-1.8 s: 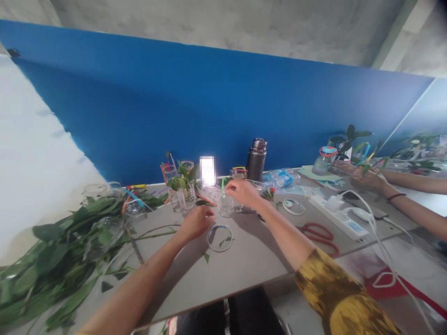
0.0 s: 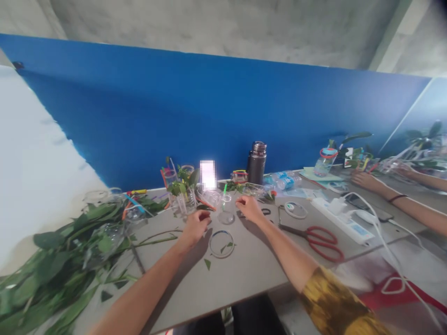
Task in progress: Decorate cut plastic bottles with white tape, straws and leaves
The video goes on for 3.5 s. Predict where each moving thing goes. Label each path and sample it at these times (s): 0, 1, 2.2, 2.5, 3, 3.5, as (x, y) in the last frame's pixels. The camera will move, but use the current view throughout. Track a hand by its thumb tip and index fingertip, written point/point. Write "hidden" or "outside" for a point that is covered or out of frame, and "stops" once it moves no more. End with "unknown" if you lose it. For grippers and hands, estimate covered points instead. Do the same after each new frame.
white straw: hidden hidden hidden (116, 231) (127, 174) (222, 196)
long bare plant stem: (138, 260) hidden hidden (149, 302) (205, 275) (197, 286)
left hand: (211, 219)/(211, 216) (152, 217)/(159, 219) unknown
right hand: (238, 203)/(235, 205) (222, 224)/(228, 234) (222, 221)/(228, 232) (214, 228)/(221, 239) (202, 276)/(210, 280) (230, 202)/(229, 206)

